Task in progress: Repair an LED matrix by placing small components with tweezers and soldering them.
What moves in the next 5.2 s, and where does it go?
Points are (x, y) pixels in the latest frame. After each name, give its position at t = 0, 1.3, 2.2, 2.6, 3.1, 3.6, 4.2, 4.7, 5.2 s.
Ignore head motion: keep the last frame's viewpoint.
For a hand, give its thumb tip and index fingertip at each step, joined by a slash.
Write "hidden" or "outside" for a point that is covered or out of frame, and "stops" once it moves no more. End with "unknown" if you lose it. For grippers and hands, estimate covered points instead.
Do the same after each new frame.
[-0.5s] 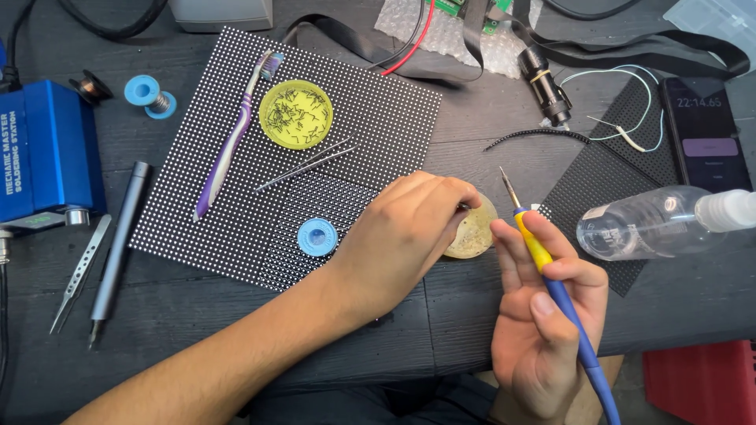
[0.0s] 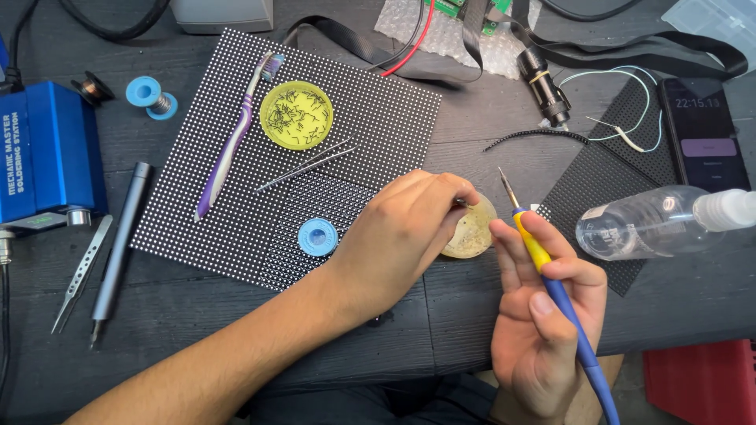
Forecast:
yellow and blue soldering iron: (537, 251) (437, 331) (414, 321) (413, 320) (411, 319) (404, 321) (427, 324) (417, 318) (413, 317)
black tweezers: (459, 204) (371, 230) (385, 238) (389, 238) (381, 242) (332, 235) (371, 226) stops
left hand: (463, 210)/(466, 205) (376, 241)/(382, 228) (379, 240)/(392, 227) (384, 238)/(401, 224) (376, 248)/(386, 232) (355, 232)/(353, 214) (382, 241)/(395, 212) (384, 238)/(385, 229) (385, 236)/(387, 230)
right hand: (534, 298)/(550, 275) (412, 375)/(438, 388) (402, 375)/(404, 368) (403, 372)/(406, 371) (395, 371)/(397, 361) (401, 403)/(387, 358) (432, 411)/(417, 368) (406, 368)/(404, 358) (400, 363)/(399, 354)

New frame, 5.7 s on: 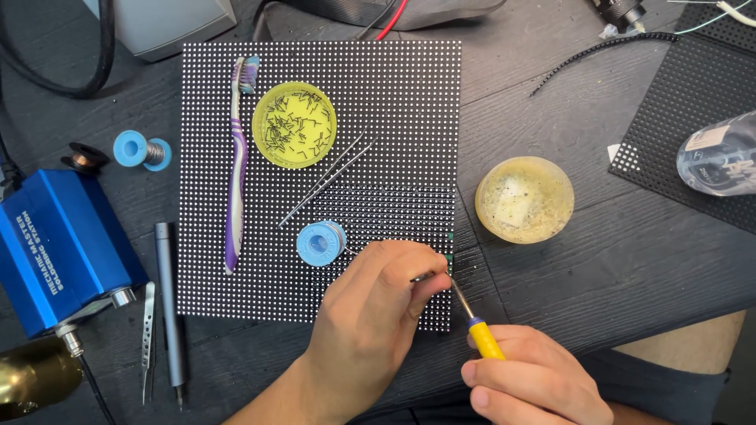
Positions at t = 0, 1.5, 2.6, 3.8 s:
yellow and blue soldering iron: (488, 344) (490, 344) (491, 343) (519, 355)
right hand: (488, 405)/(481, 397) (502, 422)/(483, 397) outside/(482, 393) outside/(519, 418)

